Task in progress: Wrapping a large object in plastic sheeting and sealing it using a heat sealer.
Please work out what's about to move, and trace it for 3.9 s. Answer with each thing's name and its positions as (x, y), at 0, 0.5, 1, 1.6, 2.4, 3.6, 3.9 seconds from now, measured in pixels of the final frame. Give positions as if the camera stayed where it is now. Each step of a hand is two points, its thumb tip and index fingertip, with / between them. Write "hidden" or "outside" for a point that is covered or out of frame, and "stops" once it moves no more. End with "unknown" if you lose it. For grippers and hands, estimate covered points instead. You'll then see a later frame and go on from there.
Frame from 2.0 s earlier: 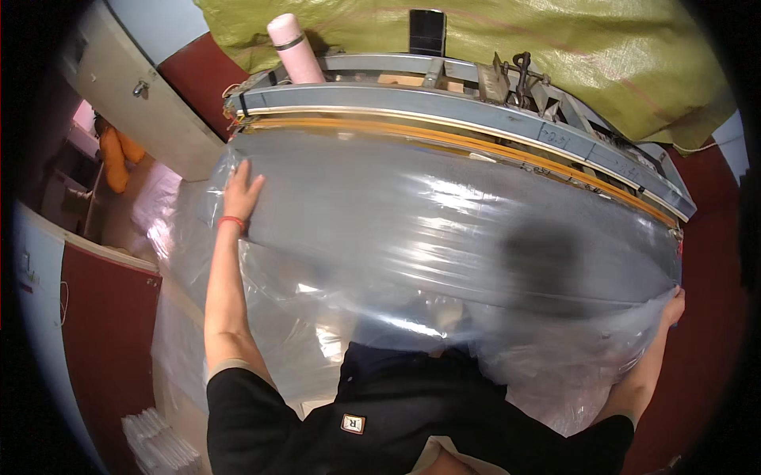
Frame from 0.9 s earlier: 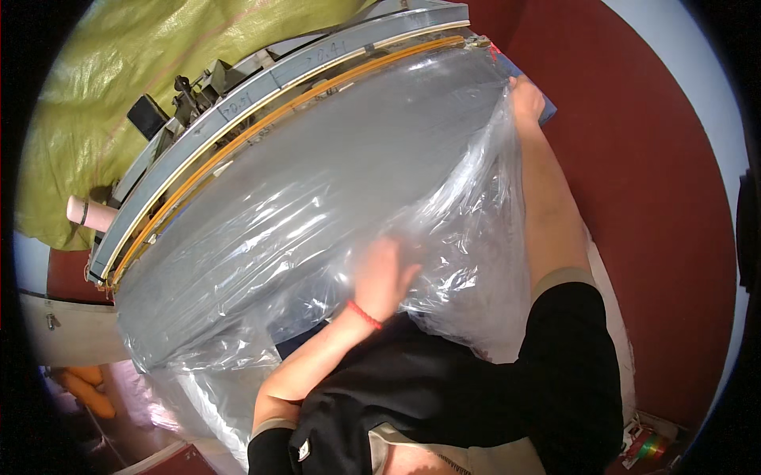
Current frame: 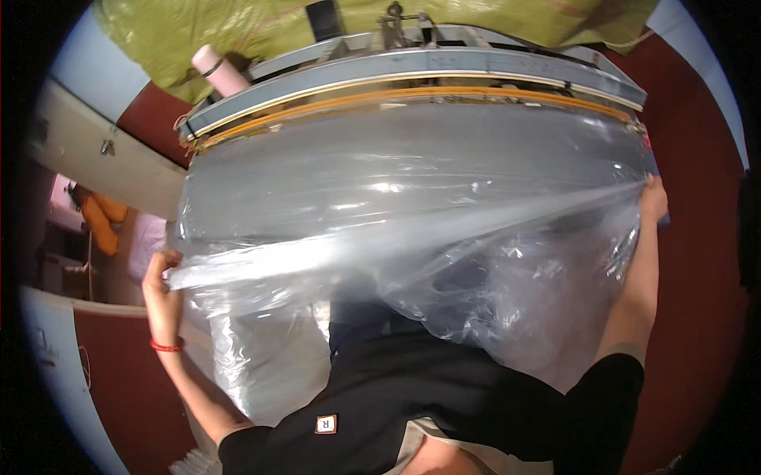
clear plastic sheet: (404, 249) (360, 218) (376, 231) (401, 241) (432, 202) (380, 199) (348, 209)
left hand: (175, 282)/(175, 265) (209, 222)/(212, 199) (275, 197)/(271, 179) (289, 203)/(282, 192) (229, 145)/(233, 149) (211, 167)/(206, 165) (205, 194)/(200, 195)
right hand: (651, 174)/(654, 181) (654, 176)/(657, 182) (654, 175)/(656, 182) (666, 184)/(665, 185) (648, 140)/(642, 153) (485, 72)/(492, 59) (442, 121)/(452, 120)

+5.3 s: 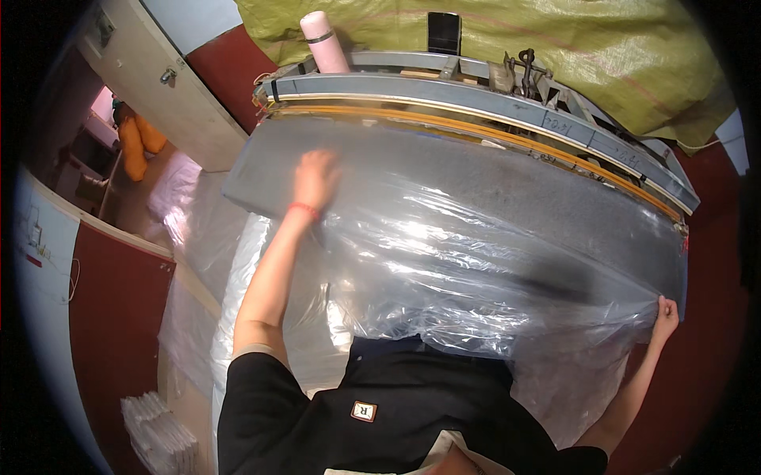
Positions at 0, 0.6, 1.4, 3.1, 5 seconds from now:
clear plastic sheet: (464, 279) (476, 244) (496, 243) (571, 417) (572, 389)
clear plastic sheet: hidden hidden hidden (310, 296) (278, 307)
left hand: (338, 170)/(335, 158) (326, 109)/(327, 113) (322, 119)/(320, 117) (390, 268)/(393, 262) (321, 303)/(323, 297)
right hand: (664, 298)/(663, 306) (661, 208)/(660, 212) (700, 282)/(701, 279) unknown

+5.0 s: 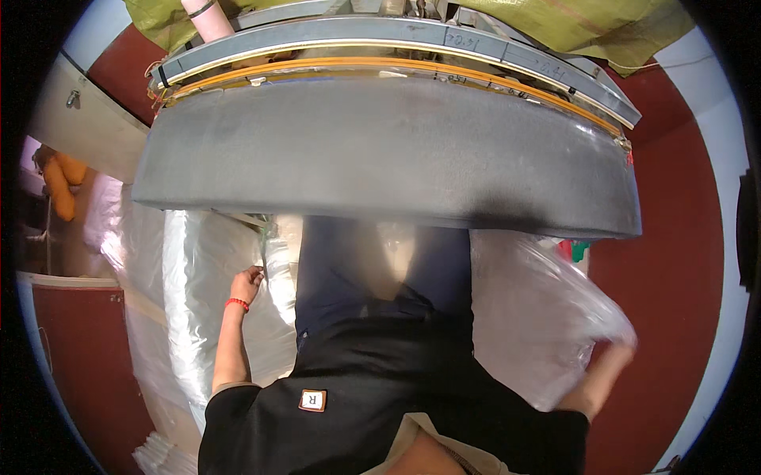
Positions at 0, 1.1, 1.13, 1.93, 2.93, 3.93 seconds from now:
clear plastic sheet: (541, 321) (548, 338) (554, 336) (531, 330) stops
clear plastic sheet: (220, 291) (214, 284) (217, 285) (220, 278) (180, 295) (368, 265)
left hand: (261, 276)/(261, 270) (252, 295)/(251, 288) (254, 291)/(252, 284) (177, 290)/(177, 289) (101, 330)/(101, 326) (216, 250)/(219, 248)
right hand: (629, 328)/(623, 322) (591, 406)/(599, 401) (600, 403)/(609, 398) (602, 165)/(614, 149) (530, 134)/(533, 118) (677, 269)/(674, 268)

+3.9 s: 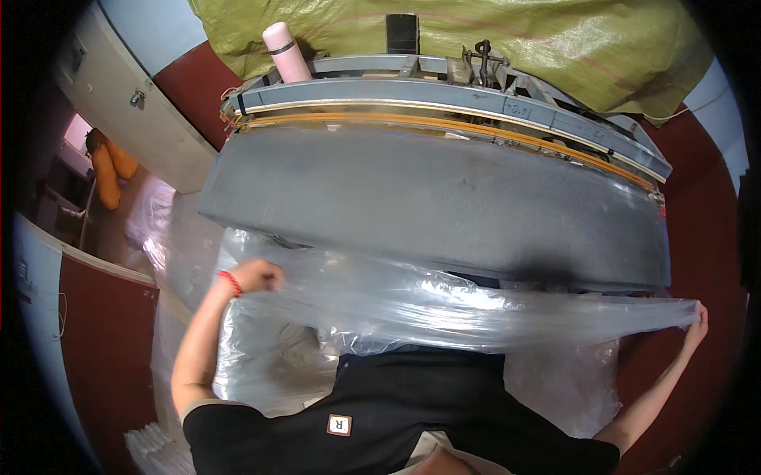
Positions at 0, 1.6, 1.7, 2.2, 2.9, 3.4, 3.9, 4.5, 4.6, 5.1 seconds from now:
clear plastic sheet: (416, 309) (458, 227) (450, 231) (317, 269) (274, 324) (272, 316) (347, 271) (503, 253) (495, 259) (532, 255)
left hand: (272, 282)/(275, 281) (220, 168)/(208, 165) (234, 165)/(219, 158) (210, 291)/(203, 288) (231, 441)/(230, 440) (178, 298)/(178, 285) (186, 119)/(192, 101) (370, 149)/(358, 159) (357, 158)/(346, 170) (333, 165)/(331, 173)
right hand: (698, 305)/(695, 304) (637, 238)/(651, 231) (635, 239)/(649, 232) (646, 208)/(648, 202) (604, 157)/(611, 146) (476, 171)/(472, 158) (448, 316)/(442, 300) (662, 245)/(666, 243) (645, 257)/(650, 256) (687, 253)/(684, 249)

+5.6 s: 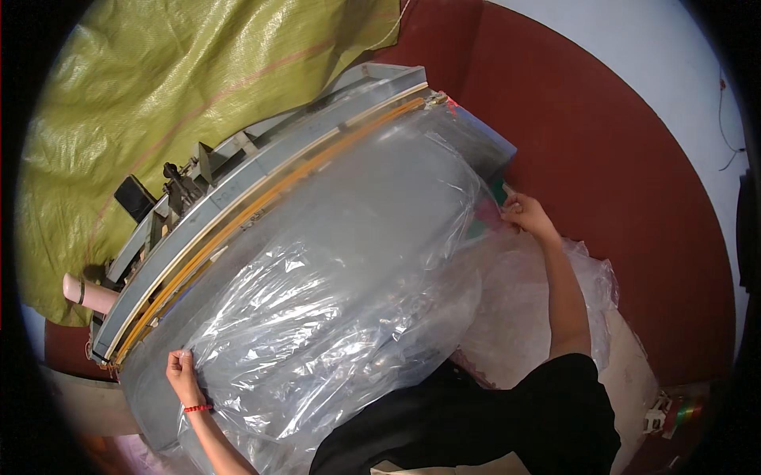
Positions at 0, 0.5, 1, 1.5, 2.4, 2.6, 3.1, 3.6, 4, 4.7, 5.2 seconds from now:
clear plastic sheet: (339, 297) (334, 294) (285, 351) (237, 393) (286, 371) (291, 366) (289, 317) (282, 299) (278, 304) (257, 347) (238, 409)
left hand: (185, 352)/(188, 358) (191, 350)/(190, 357) (200, 430)/(200, 427) (124, 433)/(110, 418) (172, 376)/(166, 371) (170, 373)/(166, 372) (132, 356)/(136, 358) (126, 345)/(130, 351) (123, 355)/(125, 352) (136, 379)/(135, 379) (160, 434)/(155, 428)
right hand: (507, 214)/(509, 205) (447, 147)/(461, 145) (455, 133)/(461, 132) (484, 124)/(491, 126) (502, 118)/(503, 118) (521, 117)/(517, 117) (439, 110)/(440, 113) (425, 101)/(431, 104) (432, 97)/(433, 100) (471, 105)/(473, 105) (161, 354)/(142, 335)

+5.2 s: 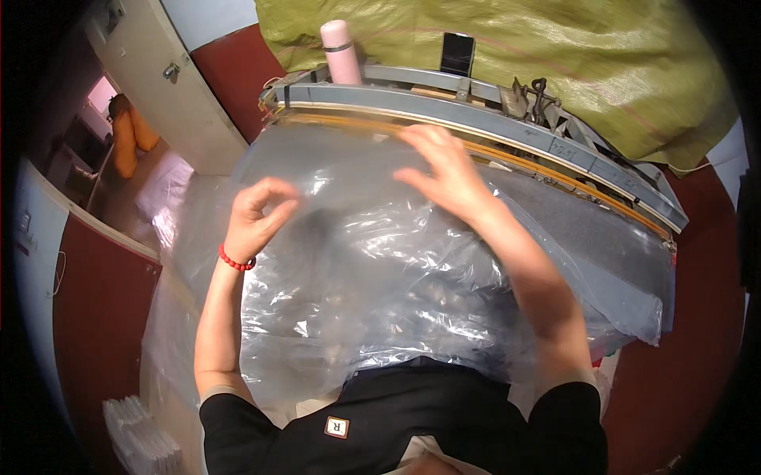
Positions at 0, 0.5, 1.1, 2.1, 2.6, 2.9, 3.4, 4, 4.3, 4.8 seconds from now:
clear plastic sheet: (410, 273) (437, 303) (458, 258) (540, 283) (479, 286) (450, 258) (441, 264) (447, 267) (452, 264) (486, 253)
left hand: (292, 204)/(296, 195) (322, 311)/(326, 310) (257, 159)/(247, 146) (632, 285)/(629, 284) (308, 303)/(314, 298) (246, 133)/(238, 125) (345, 165)/(333, 136) (358, 149)/(353, 145) (334, 127)/(335, 135) (308, 118)/(309, 128)
right hand: (405, 166)/(411, 136) (645, 254)/(645, 253) (669, 287)/(671, 292) (667, 272)/(666, 275) (668, 276)/(667, 277) (668, 281)/(668, 284) (669, 282)/(668, 284) (673, 295)/(671, 295) (681, 287)/(678, 287) (654, 227)/(653, 232)

